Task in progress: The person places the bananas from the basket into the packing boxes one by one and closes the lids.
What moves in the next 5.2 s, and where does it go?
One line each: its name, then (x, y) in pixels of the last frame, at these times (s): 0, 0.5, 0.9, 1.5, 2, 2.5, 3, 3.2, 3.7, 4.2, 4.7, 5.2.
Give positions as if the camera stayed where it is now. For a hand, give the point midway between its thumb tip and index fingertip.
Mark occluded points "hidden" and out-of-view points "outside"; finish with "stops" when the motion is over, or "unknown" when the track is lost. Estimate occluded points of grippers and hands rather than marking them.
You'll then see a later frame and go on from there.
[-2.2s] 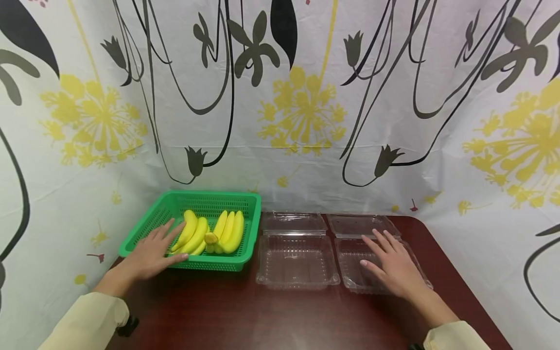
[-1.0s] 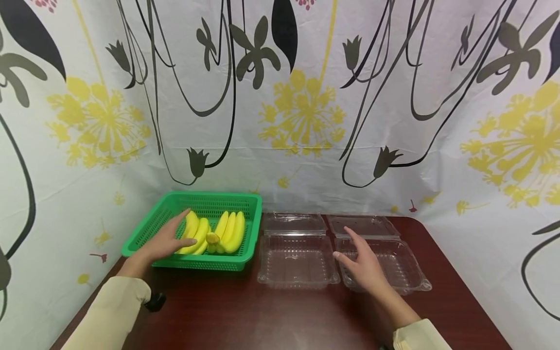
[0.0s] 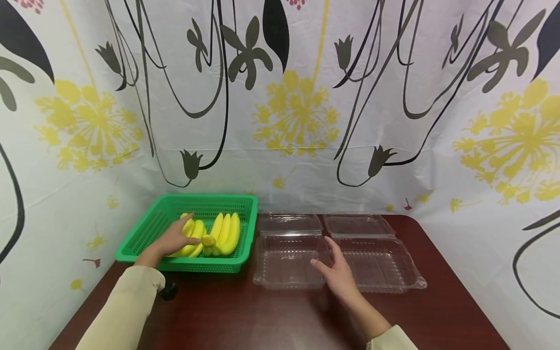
yellow banana bunch: (192, 237) (192, 237) (192, 238) (192, 235) (190, 225) (198, 212) (213, 203) (223, 203) (243, 210) (259, 211) (275, 217) (287, 223)
left hand: (203, 226) (204, 229) (199, 234) (199, 232) (196, 221) (201, 213) (217, 206) (225, 208) (242, 219) (258, 222) (274, 228) (287, 235)
right hand: (323, 248) (319, 256) (320, 260) (322, 264) stops

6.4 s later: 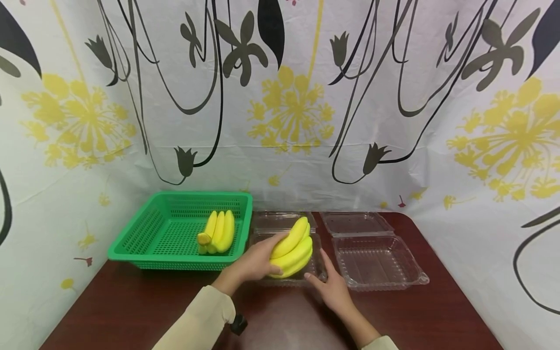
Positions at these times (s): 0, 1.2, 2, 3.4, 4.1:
yellow banana bunch: (292, 250) (292, 262) (289, 262) stops
left hand: (291, 252) (293, 262) (286, 262) (265, 265) (265, 267)
right hand: (318, 261) (319, 261) (323, 261) (326, 228) (330, 217)

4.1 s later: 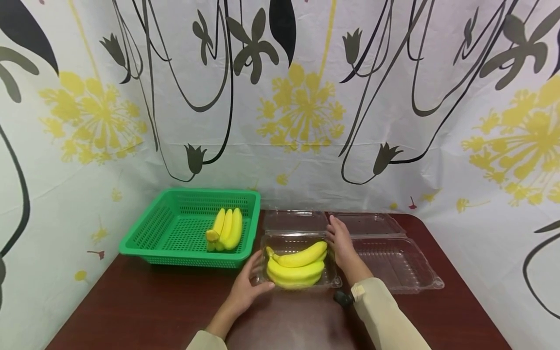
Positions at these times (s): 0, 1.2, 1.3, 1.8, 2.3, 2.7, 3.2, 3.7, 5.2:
left hand: (272, 266) (273, 267) (273, 266) (271, 265) (271, 261) (273, 257) (275, 255) (271, 252) (271, 249)
right hand: (339, 217) (346, 215) (345, 215) (342, 220) (332, 231) (329, 233) (328, 234) (328, 232) (335, 237)

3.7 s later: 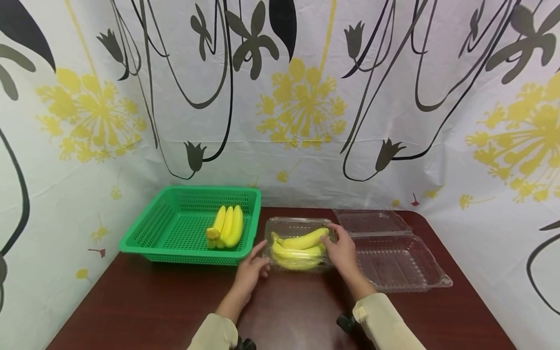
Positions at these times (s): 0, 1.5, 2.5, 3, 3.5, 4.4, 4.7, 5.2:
yellow banana bunch: (299, 250) (299, 250) (300, 245) (299, 244) (296, 241) stops
left hand: (272, 250) (272, 247) (273, 247) (272, 246) (271, 243) (280, 243) (286, 243) (276, 239)
right hand: (330, 230) (337, 235) (341, 243) (341, 242) (339, 241) (341, 239) (341, 234) (345, 230)

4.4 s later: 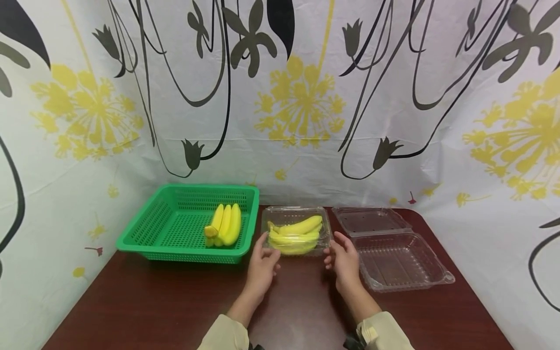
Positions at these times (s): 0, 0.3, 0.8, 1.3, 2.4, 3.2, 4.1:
left hand: (278, 241) (284, 241) (274, 237) (260, 236) (223, 236) (221, 234) (214, 230)
right hand: (339, 237) (339, 232) (342, 228) (362, 228) (395, 232) (407, 237) (414, 245)

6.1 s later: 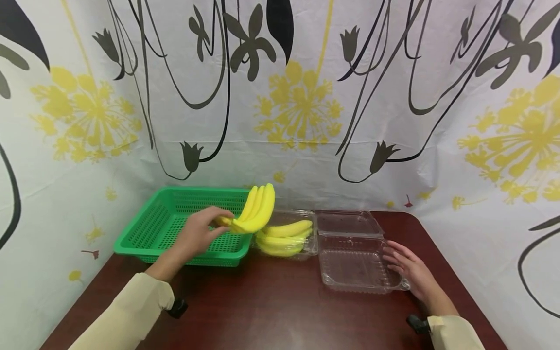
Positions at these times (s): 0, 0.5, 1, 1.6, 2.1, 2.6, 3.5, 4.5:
yellow banana bunch: (254, 211) (276, 212) (295, 224) (327, 245) (341, 252) (337, 257) (348, 262) (359, 265)
left hand: (237, 224) (254, 227) (274, 237) (305, 253) (324, 256) (320, 256) (330, 259) (341, 263)

